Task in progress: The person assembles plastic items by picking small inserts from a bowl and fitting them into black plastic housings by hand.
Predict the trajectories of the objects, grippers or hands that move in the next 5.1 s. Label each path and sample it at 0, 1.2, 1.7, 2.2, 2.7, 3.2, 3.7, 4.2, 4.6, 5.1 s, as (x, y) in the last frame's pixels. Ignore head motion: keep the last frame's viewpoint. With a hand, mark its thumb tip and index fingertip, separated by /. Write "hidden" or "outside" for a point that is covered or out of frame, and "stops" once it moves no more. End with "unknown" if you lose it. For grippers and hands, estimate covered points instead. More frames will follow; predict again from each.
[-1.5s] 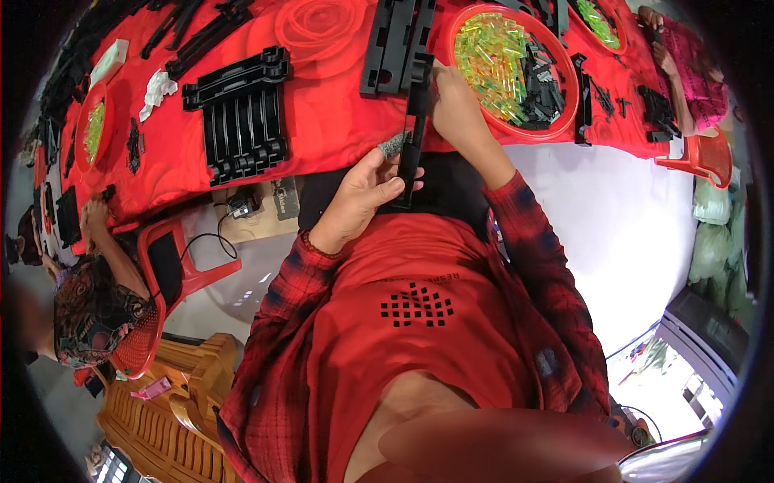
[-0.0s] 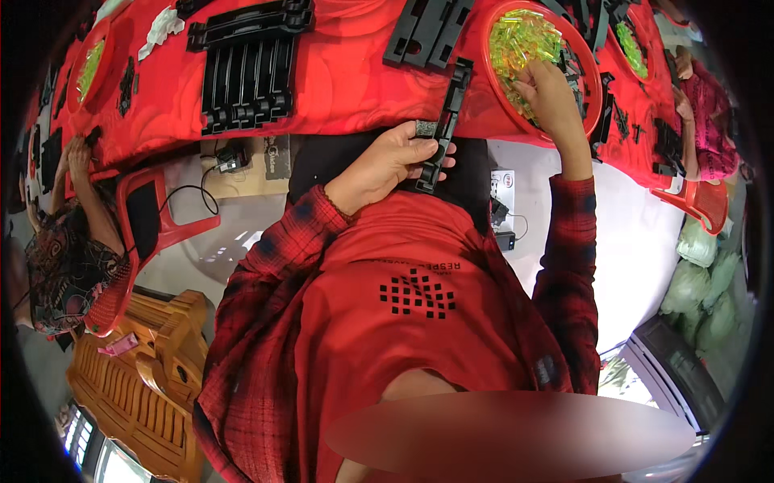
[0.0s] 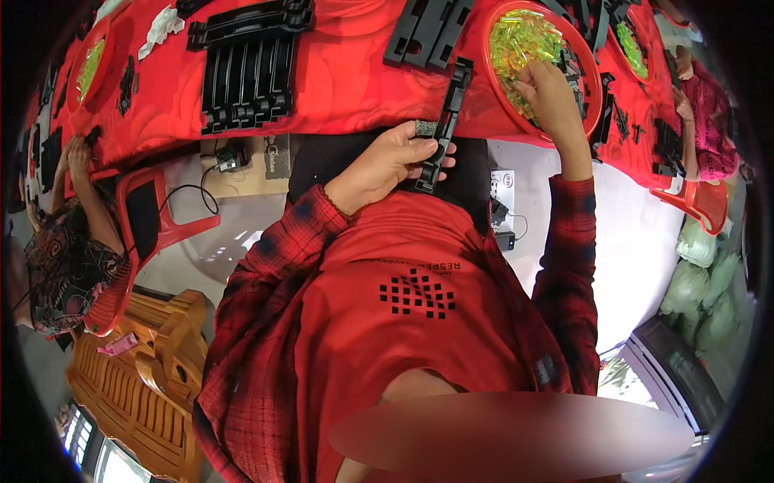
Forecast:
long black plastic housing: (445, 126) (449, 125) (449, 126) (448, 125) (449, 122) (452, 122) (460, 123) (461, 130) (458, 131) (455, 122)
left hand: (435, 141)/(445, 134) (439, 145)/(447, 136) (439, 143)/(448, 135) (441, 142)/(450, 135) (440, 140)/(449, 134) (440, 147)/(448, 134) (442, 157)/(454, 130) (447, 165)/(460, 135) (443, 163)/(456, 133) (442, 150)/(456, 124)
right hand: (519, 84)/(528, 78) (460, 112)/(463, 105) (454, 117)/(456, 112) (452, 120)/(451, 113) (454, 121)/(457, 105) (454, 126)/(465, 114) (455, 126)/(463, 116) (454, 131)/(462, 121) (451, 135)/(459, 126) (453, 133)/(449, 105)

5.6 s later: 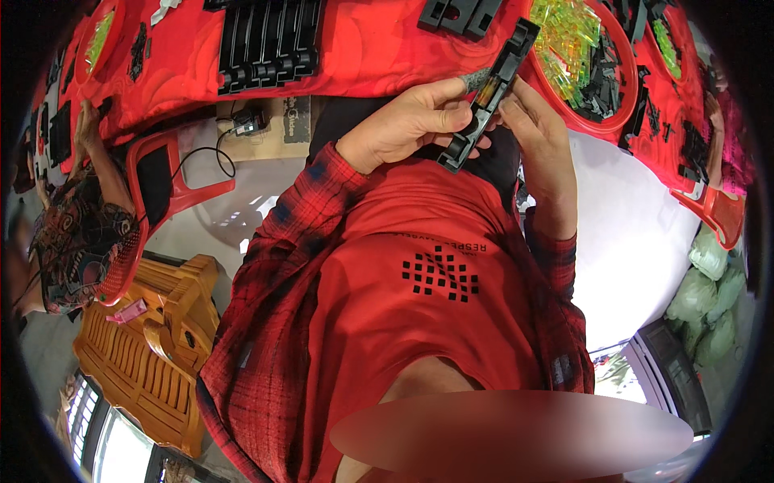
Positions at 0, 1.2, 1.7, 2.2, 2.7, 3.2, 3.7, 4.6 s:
long black plastic housing: (490, 94) (497, 101) (483, 95) (482, 104) (465, 107) (455, 103) (464, 110) (460, 110)
small yellow-green translucent insert: (487, 93) hidden (482, 90) (482, 98) hidden hidden hidden (457, 108)
left hand: (475, 110)/(493, 92) (478, 102)/(494, 96) (457, 72)/(474, 100) (455, 80)/(475, 106) (458, 91)/(474, 107) (451, 90)/(457, 109) (457, 94)/(470, 112) (473, 119)/(474, 119)
right hand: (502, 99)/(488, 81) (488, 107)/(488, 87) (533, 101)/(556, 76) (537, 105)/(556, 78) (480, 115)/(482, 99) (461, 119)/(463, 113) (604, 85)/(608, 78) (604, 72)/(600, 74)

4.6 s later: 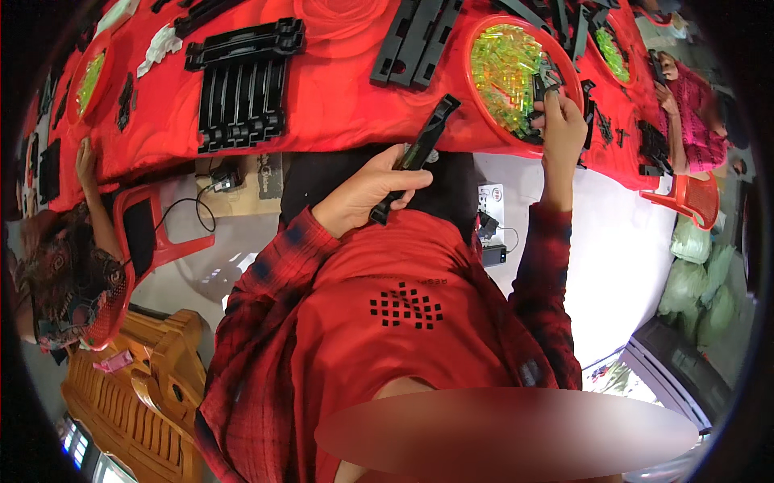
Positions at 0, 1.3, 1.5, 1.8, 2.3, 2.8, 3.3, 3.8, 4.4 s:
long black plastic housing: (415, 157) (394, 128) (392, 128) (396, 131) (404, 134) (406, 135) (413, 137) (417, 147) (420, 152)
small flat black plastic strip: (539, 88) (438, 149) (426, 154) (443, 154) (444, 148) (436, 152) (435, 159) (439, 137) (418, 150)
left hand: (426, 165)/(428, 164) (422, 150)/(412, 130) (419, 151)/(413, 127) (422, 153)/(418, 124) (427, 152)/(420, 129) (427, 160)/(421, 140) (430, 167)/(424, 144) (396, 128)/(431, 149) (403, 138)/(427, 150)
right hand: (550, 97)/(547, 100) (453, 158)/(460, 145) (445, 175)/(443, 168) (456, 164)/(459, 153) (465, 148)/(462, 150) (433, 173)/(435, 172) (445, 147)/(446, 147) (455, 119)/(453, 124) (428, 130)/(431, 133)

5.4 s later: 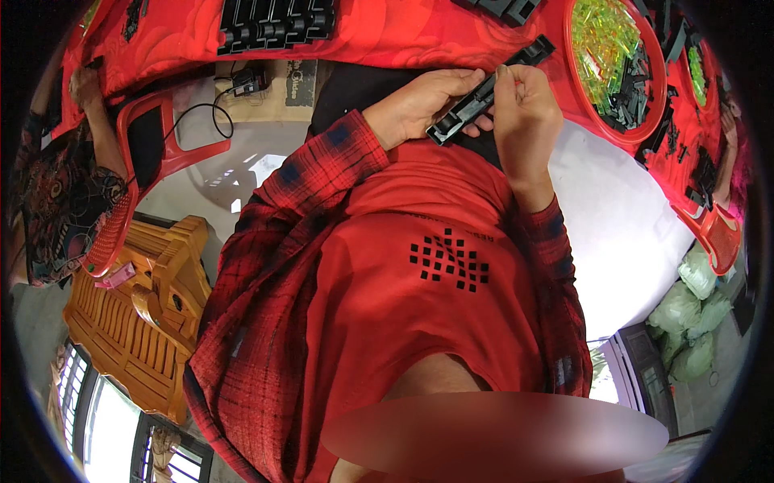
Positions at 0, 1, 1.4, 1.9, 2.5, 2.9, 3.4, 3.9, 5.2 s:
long black plastic housing: (486, 93) (493, 92) (492, 93) (497, 91) (502, 92) (501, 90) (504, 92) (503, 102) (516, 94)
left hand: (477, 69)/(496, 89) (474, 102)/(498, 97) (478, 100)/(497, 97) (500, 91)/(495, 104) (494, 99)/(489, 106) (494, 98)/(496, 104) (495, 99)/(495, 102) (498, 107)/(483, 112) (506, 101)/(501, 112)
right hand: (500, 73)/(505, 79) (508, 71)/(512, 78) (508, 70)/(515, 78) (511, 75)/(517, 83) (519, 84)/(533, 75) (510, 90)/(521, 78) (493, 103)/(524, 81) (487, 115)/(523, 103) (508, 104)/(535, 95)

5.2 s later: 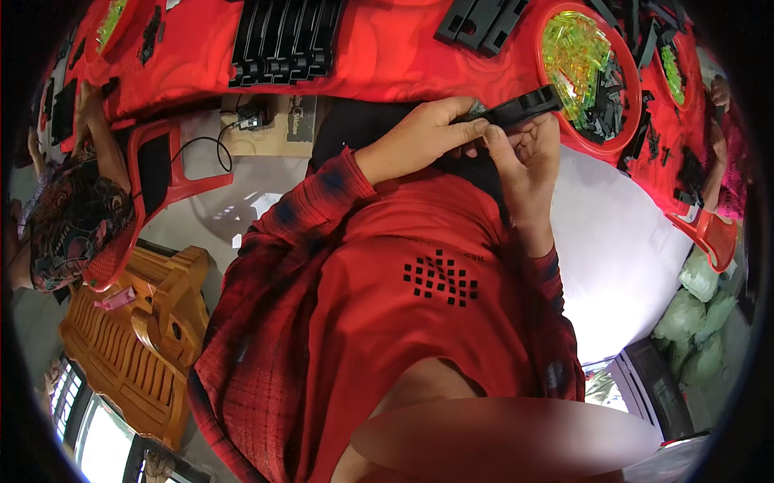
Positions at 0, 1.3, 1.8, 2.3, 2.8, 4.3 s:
long black plastic housing: (496, 117) (490, 124) (482, 131) (479, 131) (486, 125) (485, 131)
left hand: (487, 125)/(484, 136) (482, 128)/(487, 134) (469, 144)/(491, 135) (470, 130)/(487, 133) stops
right hand: (488, 127)/(512, 116) (499, 124)/(511, 113) (508, 115)/(507, 109) (500, 119)/(504, 106) (532, 109)/(539, 87) (538, 112)/(537, 97)

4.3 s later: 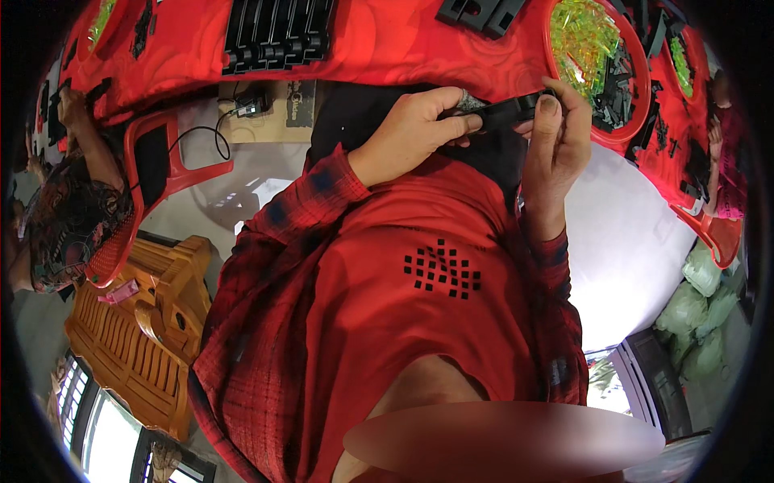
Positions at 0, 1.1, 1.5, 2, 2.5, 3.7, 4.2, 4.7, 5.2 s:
long black plastic housing: (490, 117) (505, 91) (505, 83) (473, 82) (472, 83) (478, 94) (490, 105) stops
left hand: (475, 121)/(480, 121) (498, 95)/(494, 101) (496, 86)/(497, 91) (461, 99)/(473, 90) (462, 98)/(454, 76) (471, 104)/(458, 96) (476, 120)/(476, 117) (478, 113)/(481, 112) (482, 113)/(478, 113)
right hand: (545, 98)/(545, 82) (559, 77)/(560, 68) (566, 66)/(562, 55) (529, 71)/(541, 61) (484, 89)/(491, 81) (490, 103)/(495, 99) (515, 91)/(552, 69) (510, 95)/(545, 68) (496, 108)/(546, 80)

